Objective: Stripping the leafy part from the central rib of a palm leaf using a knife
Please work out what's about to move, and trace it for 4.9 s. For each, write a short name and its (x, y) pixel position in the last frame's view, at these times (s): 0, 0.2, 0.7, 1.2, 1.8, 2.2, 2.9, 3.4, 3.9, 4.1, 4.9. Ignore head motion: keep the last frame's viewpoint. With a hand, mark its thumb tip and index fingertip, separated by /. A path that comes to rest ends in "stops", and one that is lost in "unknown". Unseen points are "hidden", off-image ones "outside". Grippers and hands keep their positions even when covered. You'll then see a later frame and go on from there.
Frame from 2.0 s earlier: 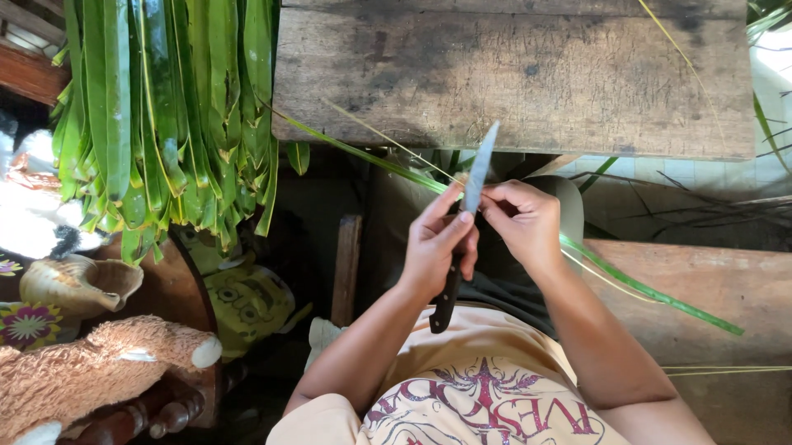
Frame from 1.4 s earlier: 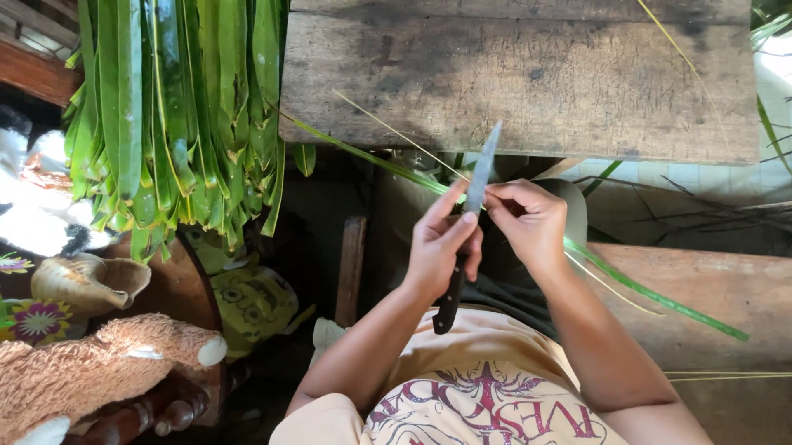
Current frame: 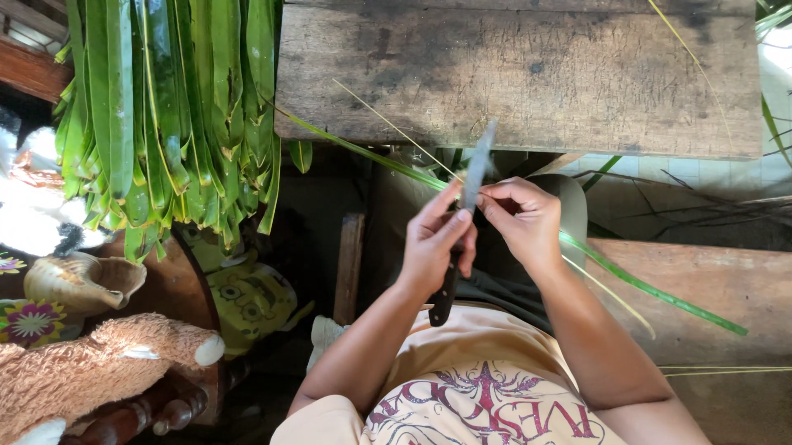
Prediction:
black-handled knife: (464, 222) (461, 220) (471, 227) (467, 222) (442, 200) (477, 226) (472, 224) (474, 230) (448, 215) (465, 225) (446, 211)
thin pale palm leaf rib: (493, 200) (491, 201) (488, 200) (487, 200) (476, 195) (466, 186) (472, 190) (475, 193) (475, 197) stops
left hand: (465, 215)/(461, 176) (463, 213)/(457, 174) (474, 221)/(469, 181) (470, 217)/(463, 179) (445, 199)/(434, 165) (480, 223)/(477, 178) (477, 221)/(474, 179) (478, 226)/(473, 181) (450, 207)/(441, 174) (469, 218)/(461, 181) (448, 203)/(438, 166)

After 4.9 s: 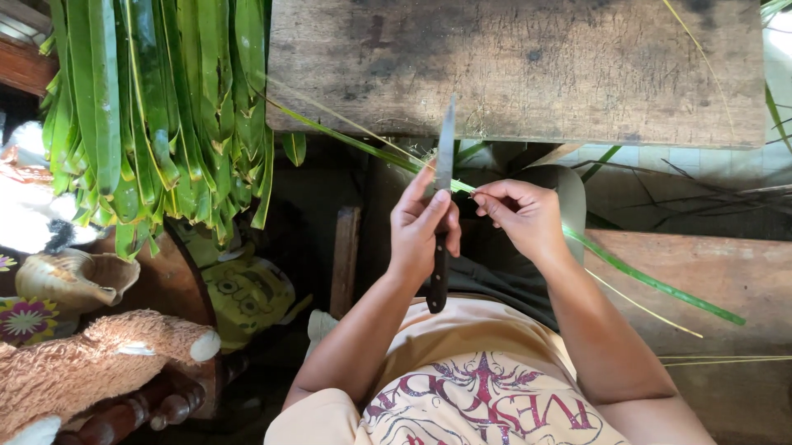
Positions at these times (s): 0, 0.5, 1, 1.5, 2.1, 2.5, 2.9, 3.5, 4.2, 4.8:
black-handled knife: (442, 204) (459, 216) (465, 224) (429, 204) (451, 214) (447, 210) (430, 205) (466, 223) (463, 222) (442, 209)
thin pale palm leaf rib: (475, 192) (476, 191) (448, 176) (471, 184) (470, 186) (473, 186) (477, 186) (447, 173) (467, 184) (472, 185)
left hand: (444, 195)/(433, 157) (461, 209)/(449, 169) (469, 215)/(461, 174) (429, 191)/(418, 159) (455, 205)/(447, 165) (449, 199)/(440, 161) (429, 192)/(409, 153) (472, 215)/(464, 175) (467, 212)/(460, 174) (443, 197)/(431, 162)

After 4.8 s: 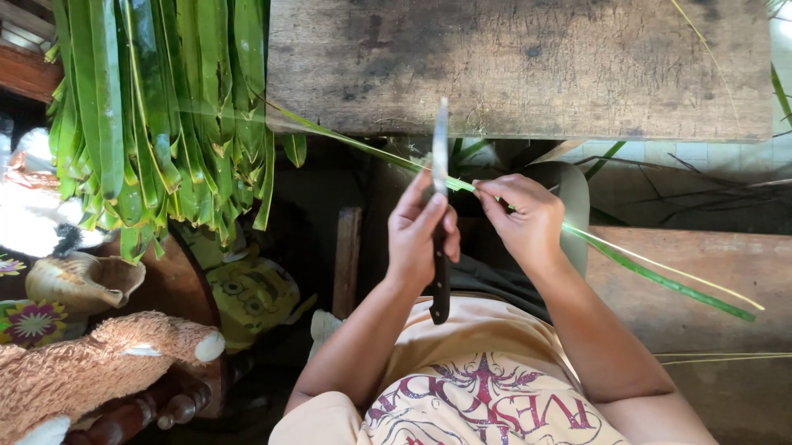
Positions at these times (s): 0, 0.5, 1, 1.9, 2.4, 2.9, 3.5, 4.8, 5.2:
black-handled knife: (441, 210) (458, 219) (464, 221) (471, 223) (450, 210) (439, 213) (454, 215) (449, 208) (415, 196)
thin pale palm leaf rib: (470, 185) (435, 171) (431, 166) (449, 175) (459, 181) (450, 175) (424, 164) (424, 163) (429, 166)
left hand: (441, 198)/(429, 163) (461, 211)/(450, 177) (466, 211)/(459, 175) (475, 213)/(467, 173) (451, 199)/(444, 167) (441, 194)/(419, 156) (456, 204)/(448, 168) (450, 199)/(442, 165) (412, 183)/(393, 151)

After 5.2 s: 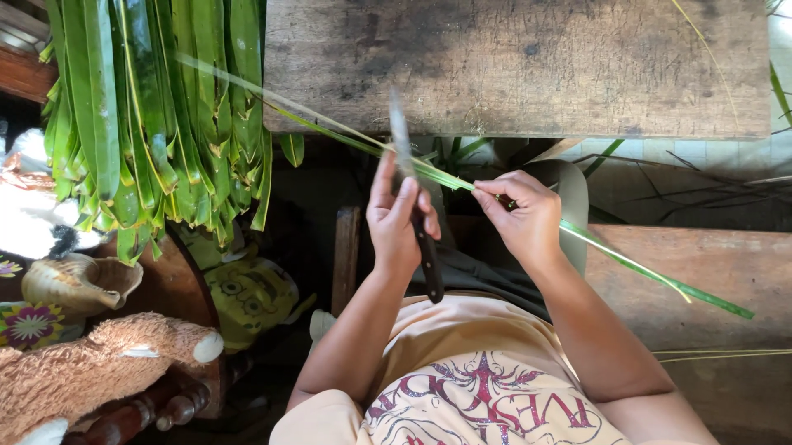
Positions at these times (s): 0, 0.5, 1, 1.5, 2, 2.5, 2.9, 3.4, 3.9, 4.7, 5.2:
black-handled knife: (413, 195) (443, 211) (464, 217) (454, 211) (453, 211) (457, 213) (467, 221) (439, 205) (469, 223) (458, 215) (468, 216)
thin pale palm leaf rib: (428, 166) (395, 150) (402, 150) (384, 132) (401, 144) (401, 150) (391, 143) (391, 149) (373, 145) (353, 140) (348, 126)
left hand: (411, 183)/(392, 150) (443, 198)/(429, 165) (468, 209)/(461, 171) (456, 203)/(448, 169) (455, 201)/(448, 168) (461, 207)/(453, 172) (470, 211)/(463, 174) (439, 195)/(435, 169) (473, 217)/(465, 176) (462, 208)/(452, 174) (470, 209)/(464, 173)

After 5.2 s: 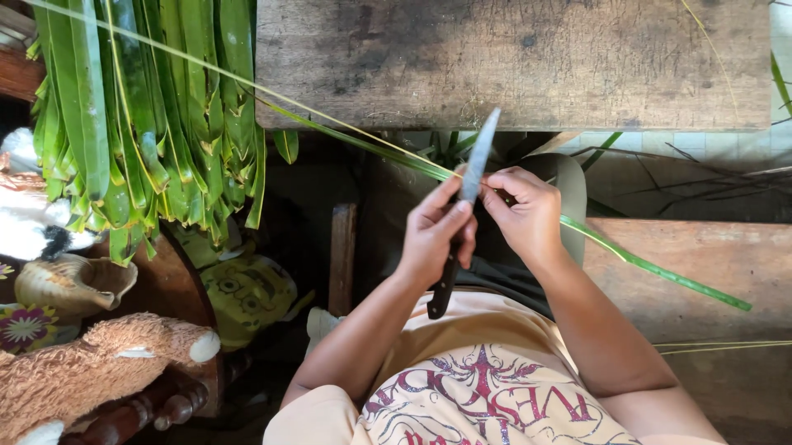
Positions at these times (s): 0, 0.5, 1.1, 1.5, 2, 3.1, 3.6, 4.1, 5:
black-handled knife: (463, 213) (416, 189) (457, 211) (452, 208) (462, 217) (452, 208) (438, 199) (451, 203) (451, 204)
thin pale palm leaf rib: (340, 122) (343, 125) (355, 122) (365, 124) (344, 121) (312, 122) (313, 105) (329, 100) (321, 93)
left hand: (466, 206)/(459, 169) (414, 176)/(399, 145) (460, 204)/(453, 167) (457, 201)/(451, 169) (465, 206)/(462, 177) (455, 201)/(444, 165) (440, 191)/(431, 157) (455, 197)/(447, 162) (455, 199)/(451, 164)

